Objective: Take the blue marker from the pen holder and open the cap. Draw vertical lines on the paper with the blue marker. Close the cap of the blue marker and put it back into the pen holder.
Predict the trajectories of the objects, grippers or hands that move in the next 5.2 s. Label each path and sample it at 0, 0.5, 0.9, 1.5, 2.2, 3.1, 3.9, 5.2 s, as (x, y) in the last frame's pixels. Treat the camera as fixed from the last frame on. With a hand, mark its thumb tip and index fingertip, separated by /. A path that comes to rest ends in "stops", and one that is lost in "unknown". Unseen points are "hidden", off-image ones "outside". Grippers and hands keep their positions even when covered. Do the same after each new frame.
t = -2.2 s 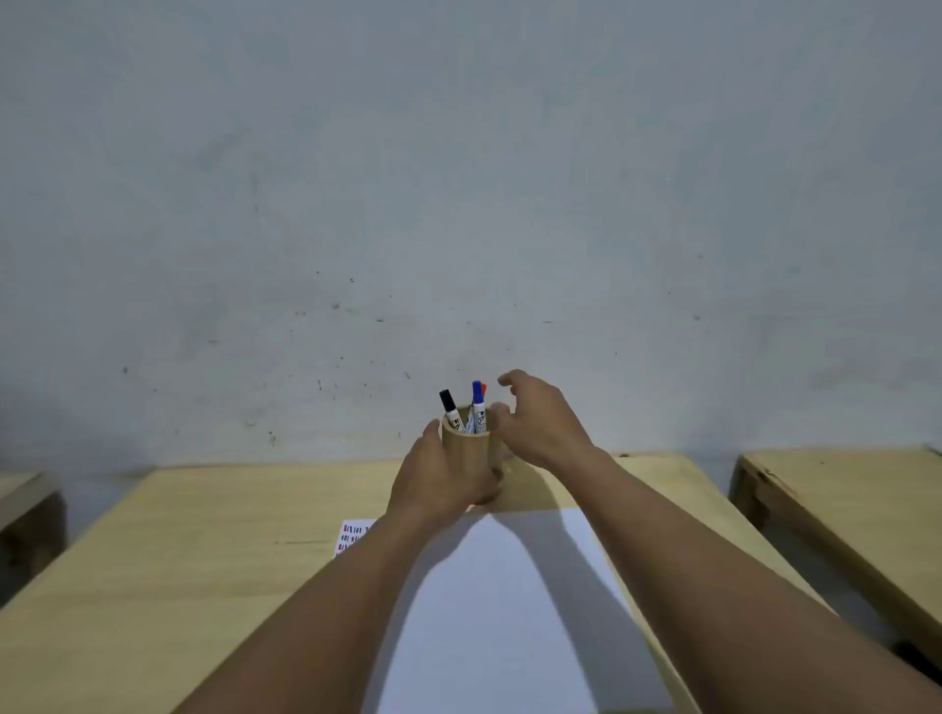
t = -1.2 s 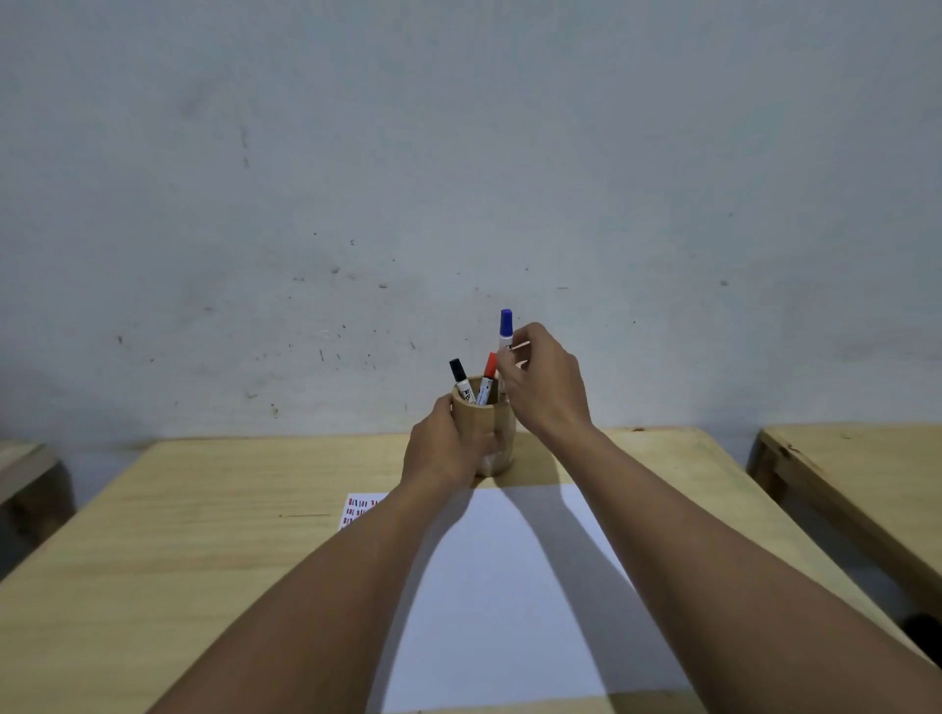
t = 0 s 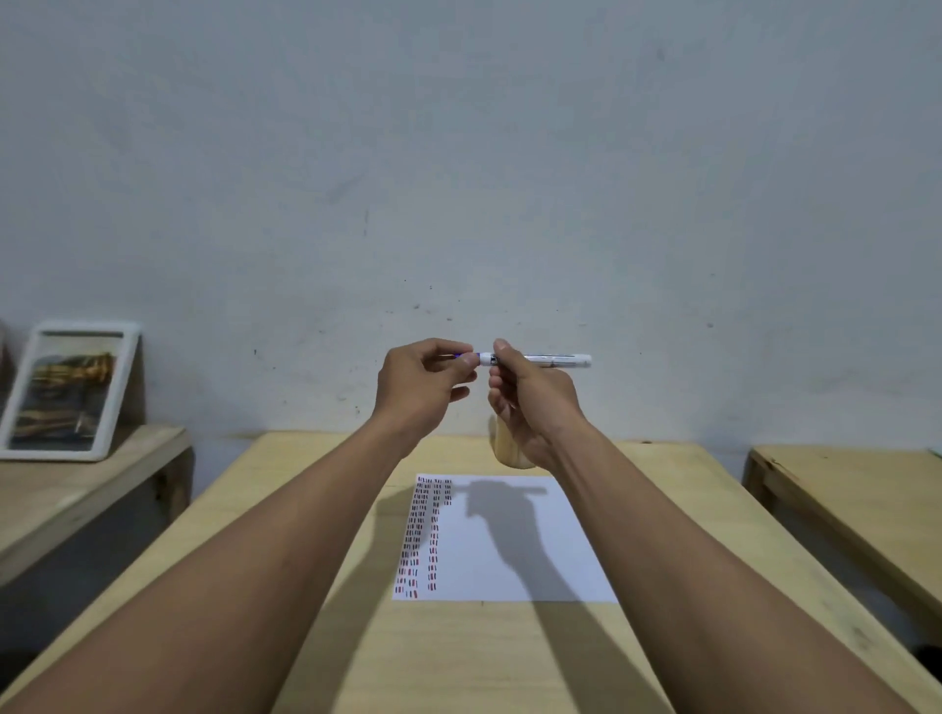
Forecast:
blue marker: (527, 361) (528, 384) (501, 416) (487, 453) (480, 471) (484, 450) (504, 412) (516, 393)
blue marker cap: (464, 358) (448, 388) (386, 484) (390, 485) (390, 485) (390, 485) (435, 419) (473, 395)
left hand: (472, 359)/(474, 356) (441, 382)/(447, 383) (371, 471)/(379, 472) (377, 507)/(364, 496) (387, 519)/(371, 487) (394, 481)/(383, 461) (428, 421)/(431, 416) (466, 393)/(472, 387)
right hand: (494, 344)/(491, 362) (489, 377)/(488, 390) (463, 417)/(466, 424) (454, 466)/(459, 480) (455, 486)/(464, 507) (446, 453)/(460, 466) (478, 408)/(481, 414) (507, 385)/(504, 387)

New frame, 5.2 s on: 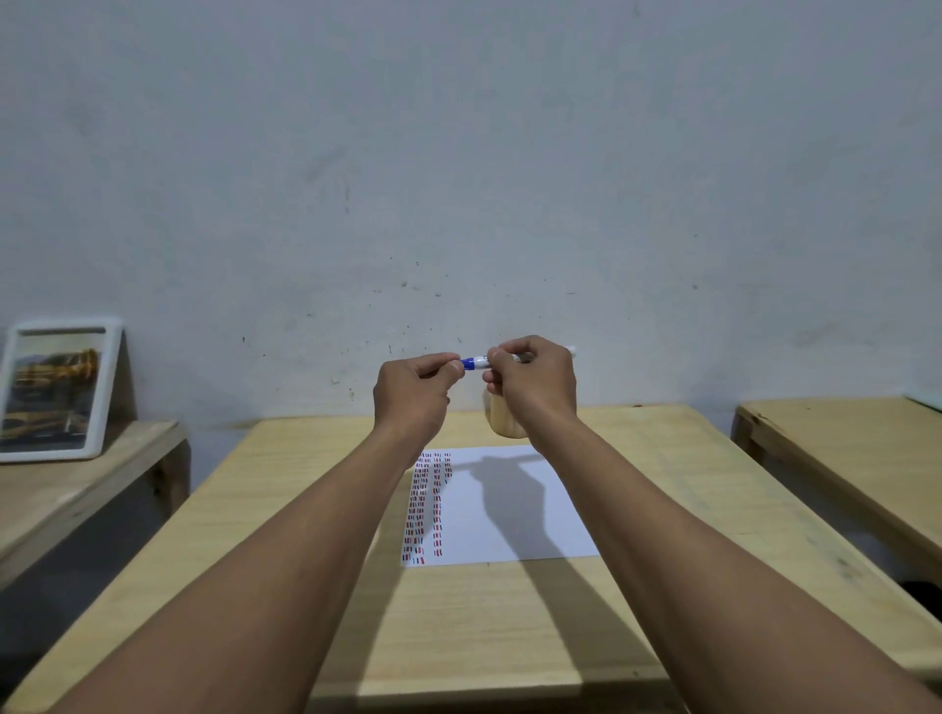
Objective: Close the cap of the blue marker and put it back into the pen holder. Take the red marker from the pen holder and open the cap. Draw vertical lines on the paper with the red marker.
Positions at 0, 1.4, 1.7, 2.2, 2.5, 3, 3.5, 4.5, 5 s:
blue marker: (509, 359) (529, 343) (518, 364) (508, 368) stops
blue marker cap: (467, 364) (533, 314) (516, 350) (502, 352) stops
red marker: (515, 369) (515, 369) (516, 368) (517, 366) (523, 364) (526, 329) (506, 326) (524, 338) (498, 372)
red marker cap: (520, 352) (520, 352) (520, 352) (520, 349) (523, 339) (512, 295) (489, 320) (458, 340) (389, 429)
left hand: (459, 362)/(465, 356) (524, 394)/(501, 386) (519, 389)/(504, 386) (527, 404)/(502, 385) (528, 406)/(502, 385) (479, 378)/(462, 350) (486, 316)/(486, 319) (445, 333)/(453, 338) (386, 434)/(388, 425)
right hand: (499, 353)/(497, 355) (529, 331)/(531, 332) (519, 373)/(526, 380) (517, 363)/(523, 368) (522, 353)/(525, 356) (515, 302)/(515, 297) (499, 329)/(498, 325) (491, 337)/(487, 341) (469, 380)/(467, 381)

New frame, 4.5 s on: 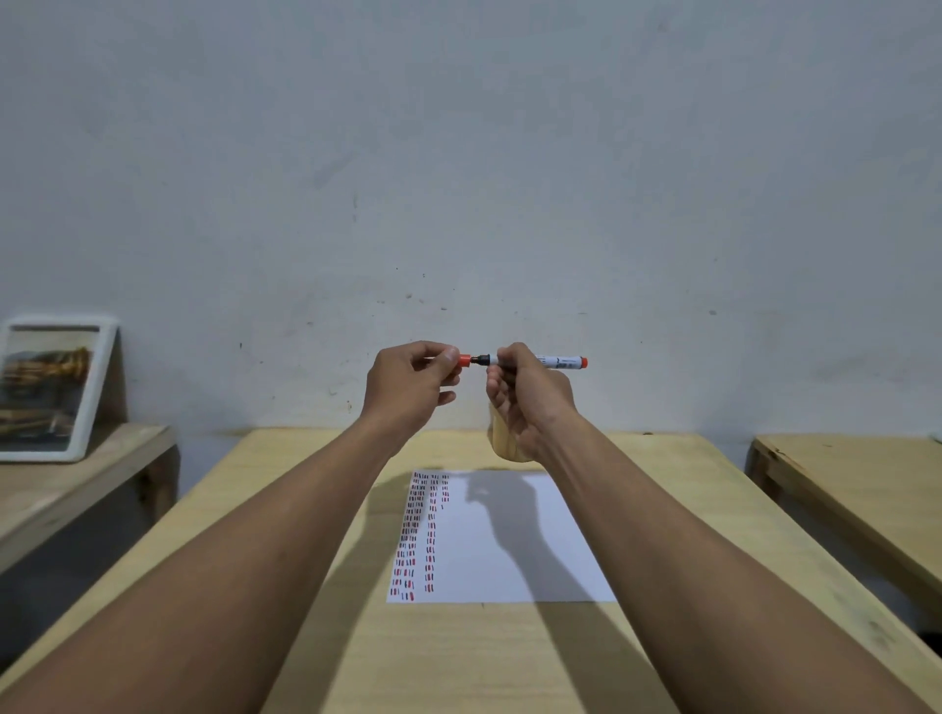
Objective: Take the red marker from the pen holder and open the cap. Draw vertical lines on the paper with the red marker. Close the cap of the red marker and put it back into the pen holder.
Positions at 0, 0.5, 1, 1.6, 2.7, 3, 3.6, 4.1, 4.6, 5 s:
red marker: (533, 361) (505, 394) (491, 414) (486, 465) (494, 462) (491, 447) (492, 430) (517, 402) (526, 401) (511, 390)
red marker cap: (462, 359) (385, 449) (392, 479) (391, 483) (391, 483) (391, 483) (413, 446) (445, 405) (472, 391) (478, 373)
left hand: (449, 352)/(457, 357) (381, 454)/(384, 445) (390, 478)/(380, 447) (378, 517)/(374, 490) (380, 521)/(376, 491) (389, 477)/(376, 466) (405, 437)/(411, 437) (435, 402)/(440, 401) (464, 386)/(464, 382) (465, 360)/(467, 355)
right hand: (498, 358)/(493, 362) (471, 402)/(469, 403) (460, 433)/(465, 434) (458, 481)/(469, 500) (463, 476)/(472, 492) (458, 460)/(467, 466) (468, 433)/(468, 440) (488, 399)/(490, 402) (495, 392)/(530, 402) (510, 401)/(499, 396)

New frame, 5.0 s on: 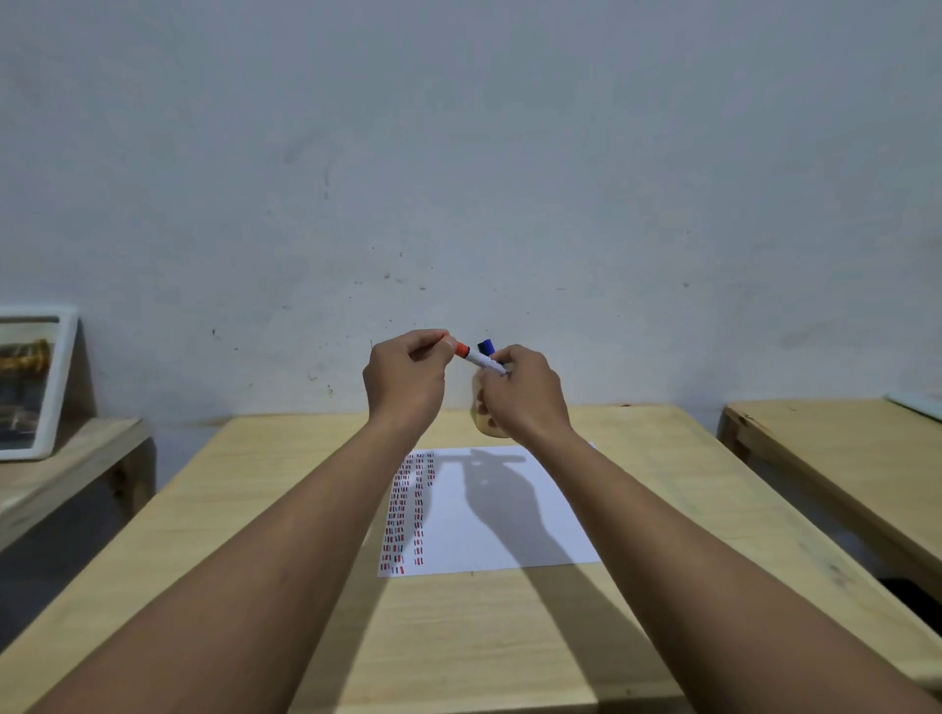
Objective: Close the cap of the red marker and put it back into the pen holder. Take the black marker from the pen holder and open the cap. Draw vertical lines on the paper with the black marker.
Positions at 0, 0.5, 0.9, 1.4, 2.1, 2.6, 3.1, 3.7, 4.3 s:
red marker: (493, 365) (516, 339) (520, 333) (509, 358) hidden hidden hidden hidden hidden
red marker cap: (459, 349) (508, 298) (529, 302) (508, 336) (518, 349) stops
black marker: hidden hidden hidden hidden (486, 364) (493, 338) (471, 336) (481, 319) (477, 342)
black marker cap: (481, 347) (481, 347) (481, 347) (481, 347) (483, 351) (483, 316) (450, 333) (434, 327) (403, 354)
left hand: (446, 336)/(448, 331) (475, 368)/(459, 352) (520, 396)/(473, 367) (513, 401)/(487, 377) (502, 407)/(490, 383) (498, 406)/(476, 380) (441, 317)/(440, 315) (424, 325)/(431, 326) (393, 346)/(402, 354)
right hand: (492, 375)/(481, 371) (513, 332)/(510, 344) (517, 330)/(519, 328) (505, 353)/(516, 365) (493, 364)/(497, 372) (490, 331)/(494, 323) (472, 334)/(461, 328) (463, 319)/(484, 353) (447, 344)/(436, 351)

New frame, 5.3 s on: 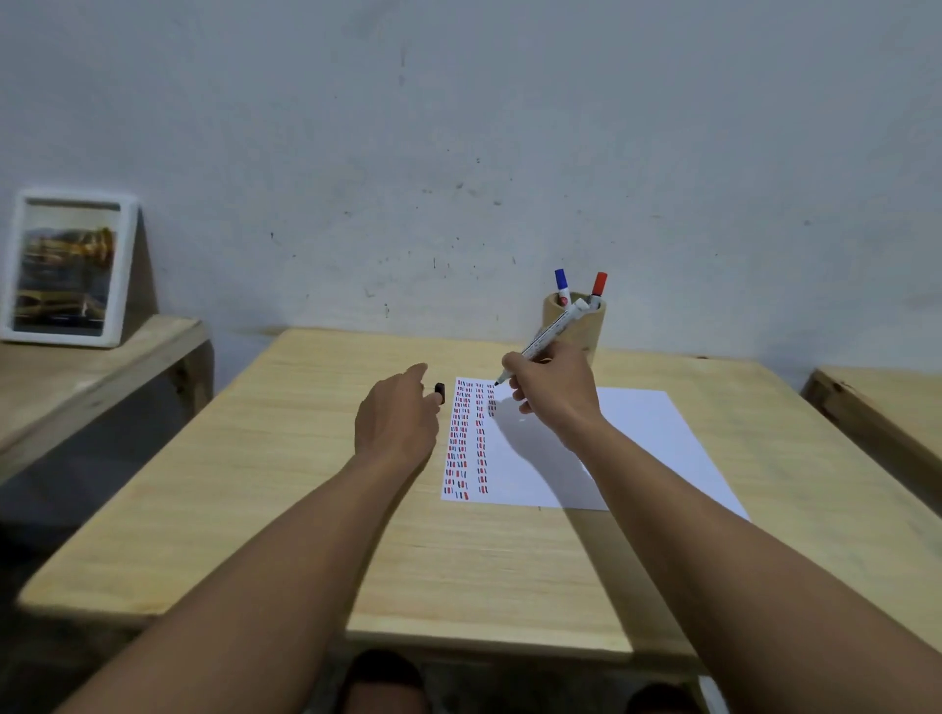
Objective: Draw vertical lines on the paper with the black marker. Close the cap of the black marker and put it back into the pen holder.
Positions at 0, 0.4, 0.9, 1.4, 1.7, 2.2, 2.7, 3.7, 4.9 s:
black marker: (543, 340) (546, 373) (541, 374) (551, 369) (559, 356) (558, 340) (582, 313) (578, 289) (586, 290)
black marker cap: (439, 393) (439, 393) (439, 393) (439, 393) (439, 393) (454, 369) (508, 315) (558, 279) (591, 269)
left hand: (430, 393)/(422, 363) (436, 419)/(420, 390) (439, 422)/(421, 390) (439, 423)/(421, 390) (436, 407)/(419, 393) (443, 361)/(451, 359) (500, 308)/(506, 308) (549, 263)/(553, 261) (579, 311)/(561, 312)
right hand: (514, 359)/(514, 369) (513, 386)/(521, 405) (509, 390)/(517, 409) (515, 380)/(520, 397) (524, 367)/(524, 382) (532, 339)/(527, 348) (552, 306)/(550, 308) (593, 289)/(587, 289) (584, 294)/(590, 314)

